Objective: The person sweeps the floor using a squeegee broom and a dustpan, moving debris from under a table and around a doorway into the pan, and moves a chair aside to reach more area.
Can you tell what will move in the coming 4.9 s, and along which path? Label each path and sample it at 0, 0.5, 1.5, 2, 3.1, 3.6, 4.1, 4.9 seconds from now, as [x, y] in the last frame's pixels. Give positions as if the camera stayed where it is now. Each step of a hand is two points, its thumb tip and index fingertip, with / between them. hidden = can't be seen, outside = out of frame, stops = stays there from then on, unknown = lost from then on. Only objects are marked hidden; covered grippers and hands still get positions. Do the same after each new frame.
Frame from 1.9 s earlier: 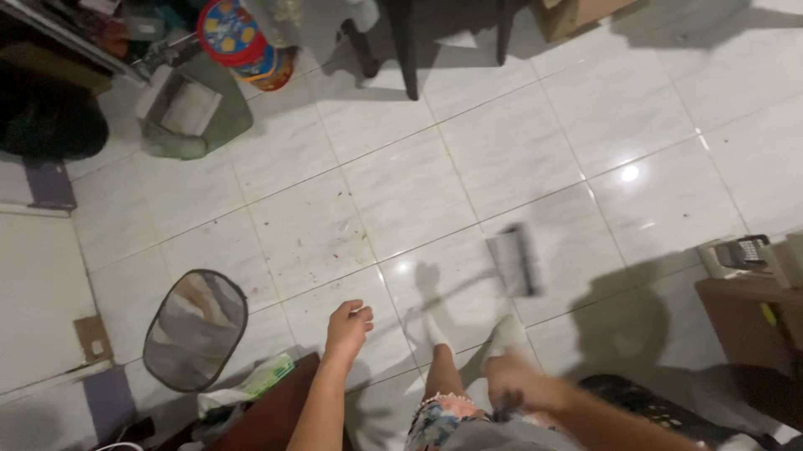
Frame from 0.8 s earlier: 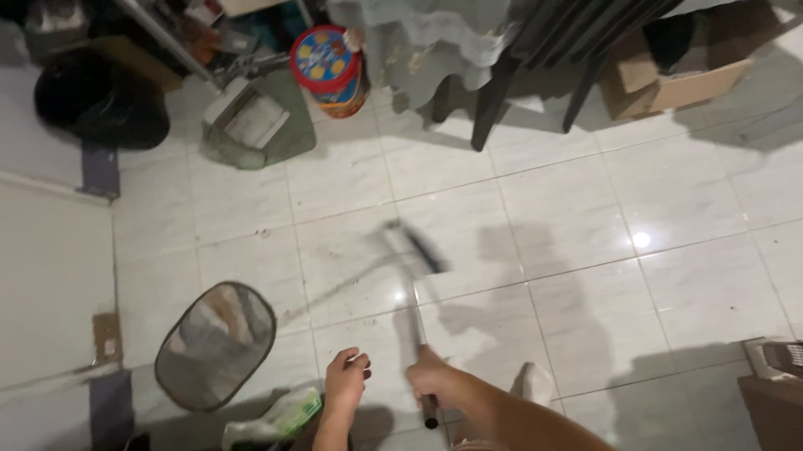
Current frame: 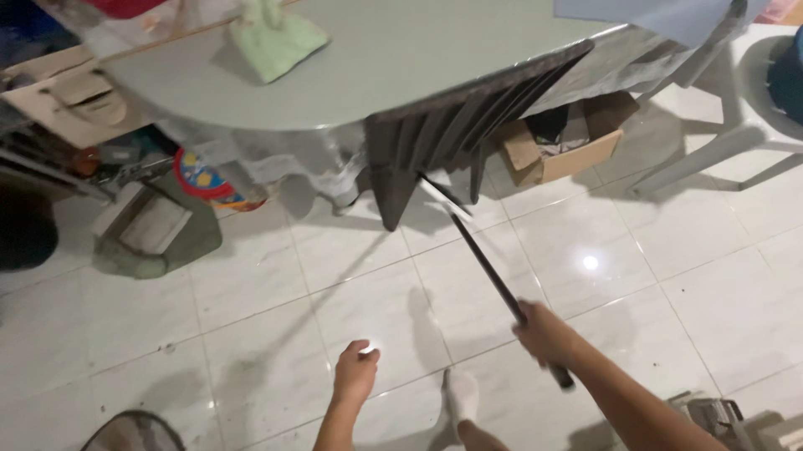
long-handled broom with white head: [489, 269] [455, 248] [508, 281] [386, 319] [275, 265] [302, 269] [305, 223] [340, 199]
dark plastic chair: [452, 132] [452, 132] [452, 132] [452, 132] [452, 132] [452, 132] [452, 132] [431, 139]
left hand: [377, 351]/[368, 343] [362, 356]/[350, 349] [368, 346]/[355, 339] [346, 364]/[334, 360] [211, 372]/[215, 368] [212, 329]/[215, 325] [315, 236]/[317, 208] [340, 189]/[334, 184]
right hand: [511, 324]/[511, 317] [462, 293]/[456, 283] [550, 340]/[535, 320] [445, 363]/[438, 352] [293, 320]/[297, 303] [324, 307]/[334, 305] [305, 201]/[285, 215] [458, 88]/[465, 101]

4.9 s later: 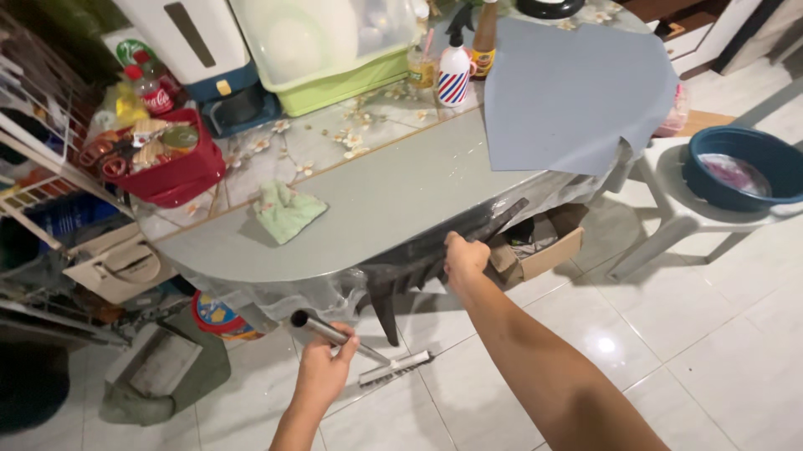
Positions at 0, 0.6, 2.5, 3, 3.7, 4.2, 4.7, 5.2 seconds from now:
long-handled broom with white head: [358, 347] [382, 360] [436, 301] [395, 423] outside [297, 368] [270, 375] outside
dark plastic chair: [433, 263] [504, 337] [546, 337] stops
left hand: [357, 339]/[352, 334] [399, 350]/[399, 341] outside/[328, 444] outside outside outside outside outside
right hand: [448, 236]/[455, 245] [604, 341]/[612, 346] [459, 333]/[462, 327] outside outside [322, 406]/[329, 410] [304, 405]/[311, 403] outside

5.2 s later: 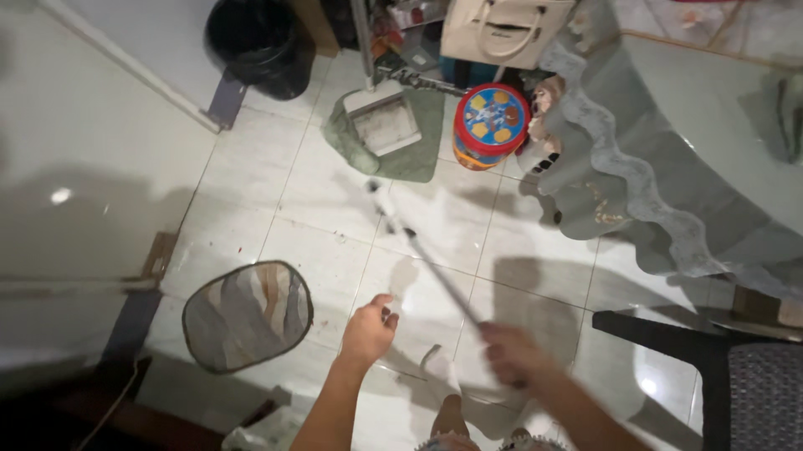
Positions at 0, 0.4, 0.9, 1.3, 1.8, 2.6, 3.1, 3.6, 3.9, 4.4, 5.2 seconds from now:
long-handled broom with white head: [445, 284] [540, 320] [390, 264] [418, 236] [470, 377] [429, 315] outside [433, 334] [462, 436] [325, 339] [357, 296]
left hand: [395, 315]/[390, 297] [379, 322]/[375, 305] [347, 336]/[340, 319] [358, 346]/[344, 334] outside outside outside outside outside outside [392, 368]/[378, 368]
right hand: [482, 334]/[476, 335] [503, 375]/[502, 373] [420, 291]/[432, 295] [467, 281]/[484, 276] [535, 383]/[540, 360] [467, 272]/[466, 268] outside [477, 308]/[470, 314] [515, 407]/[515, 381] [314, 290]/[316, 306] [378, 256]/[381, 252]

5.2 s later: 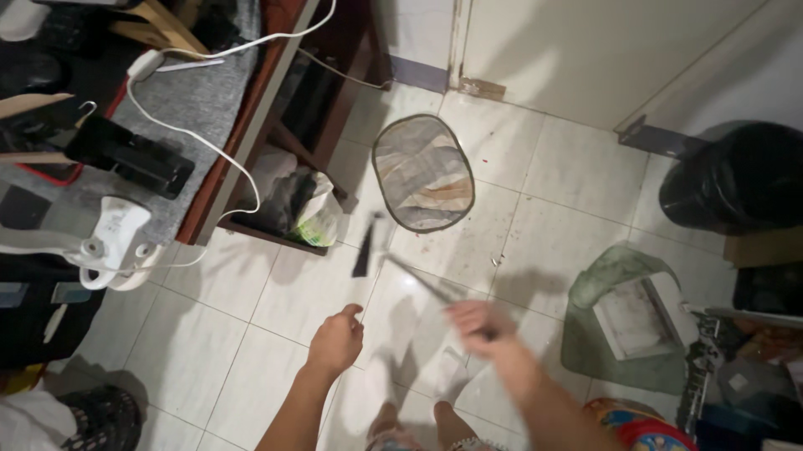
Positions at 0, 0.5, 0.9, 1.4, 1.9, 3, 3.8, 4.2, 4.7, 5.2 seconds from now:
long-handled broom with white head: [427, 286] [514, 250] [516, 219] [492, 190] [507, 193] [464, 269] [283, 332] [306, 320] [446, 279] [506, 232]
oval patterned floor mat: [423, 173] [423, 173] [423, 173] [423, 173] [432, 150] [339, 206] [196, 309] [146, 366] [299, 302] [300, 289]
left hand: [357, 327]/[358, 310] [354, 294]/[355, 292] [387, 247]/[387, 249] [407, 220]/[407, 226] [425, 165]/[418, 172] [310, 164]/[310, 170] [130, 300]/[129, 307] [115, 345]/[115, 352] [219, 303]/[219, 309] [270, 293]/[266, 301]
right hand: [468, 309]/[471, 313] [547, 337]/[553, 352] [490, 303]/[498, 298] [449, 242]/[453, 243] [465, 245]/[469, 245] [481, 314]/[492, 324] [286, 385]/[294, 381] [341, 334]/[341, 326] [449, 330]/[452, 334] [531, 279]/[543, 276]

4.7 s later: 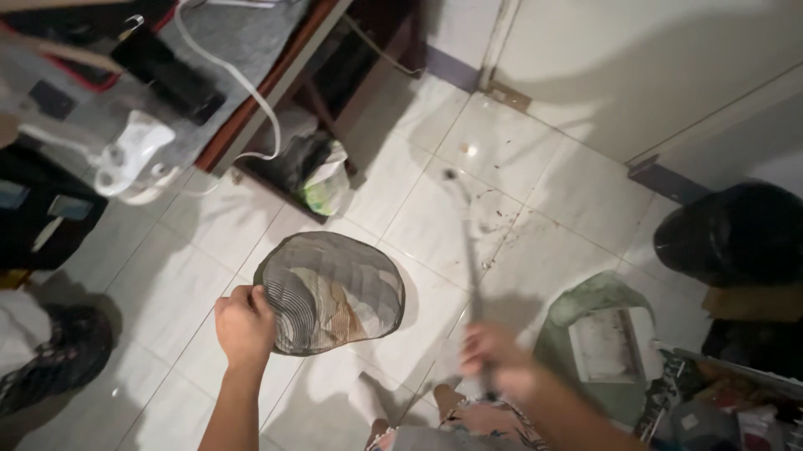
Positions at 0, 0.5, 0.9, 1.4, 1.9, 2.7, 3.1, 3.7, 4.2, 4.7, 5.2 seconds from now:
long-handled broom with white head: [474, 282] [535, 241] [495, 281] [590, 284] [464, 302] [395, 235] [520, 212] [442, 194] [389, 112] [499, 173] [462, 133]
oval patterned floor mat: [331, 293] [336, 281] [354, 290] [351, 293] [356, 286] [336, 278] [354, 274] [376, 245] [384, 250] [359, 242] [366, 225]
left hand: [261, 288]/[260, 294] [309, 283]/[304, 290] [316, 281]/[311, 288] [320, 282]/[315, 289] [321, 277]/[317, 284] [305, 275]/[300, 280] [323, 261]/[317, 266] [343, 239]/[340, 241] [350, 231]/[345, 233] [336, 225]/[331, 226] [331, 201]/[328, 202]
right hand: [475, 331]/[478, 335] [557, 288]/[569, 285] [515, 334]/[524, 340] [637, 289]/[620, 288] [499, 342]/[515, 353] [417, 272]/[418, 273] [558, 245]/[562, 249] [515, 228]/[511, 214] [423, 133]/[422, 134] [564, 212]/[550, 197] [502, 152]/[501, 153]

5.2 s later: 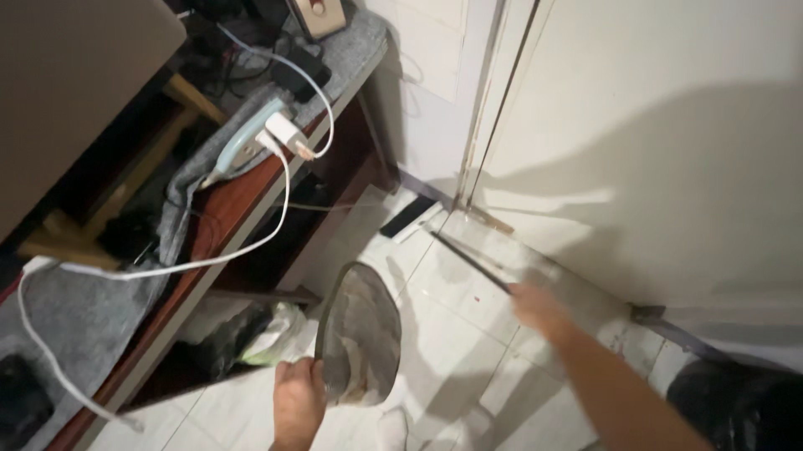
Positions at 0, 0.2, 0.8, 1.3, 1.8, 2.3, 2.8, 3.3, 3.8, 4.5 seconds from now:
long-handled broom with white head: [474, 263] [554, 316] [519, 267] [531, 336] [524, 323] [513, 308] [658, 319] [553, 259] [618, 283] [650, 310]
oval patterned floor mat: [359, 335] [360, 335] [381, 340] [369, 343] [350, 348] [389, 275] [426, 254] stops
left hand: [319, 364]/[315, 364] [319, 362]/[316, 364] [348, 358]/[343, 362] [335, 357]/[330, 360] [330, 346]/[325, 350] [327, 277]/[321, 275] [383, 246]/[372, 233] [483, 203]/[480, 184] [533, 175]/[533, 157] [513, 133]/[517, 119]
right hand: [517, 296]/[516, 292] [604, 371]/[595, 353] [569, 310]/[560, 306] [570, 413]/[581, 427] [543, 336]/[542, 341] [541, 351]/[541, 360] [656, 331]/[658, 335] [569, 285]/[575, 289] [613, 335]/[616, 331] [663, 352]/[657, 334]

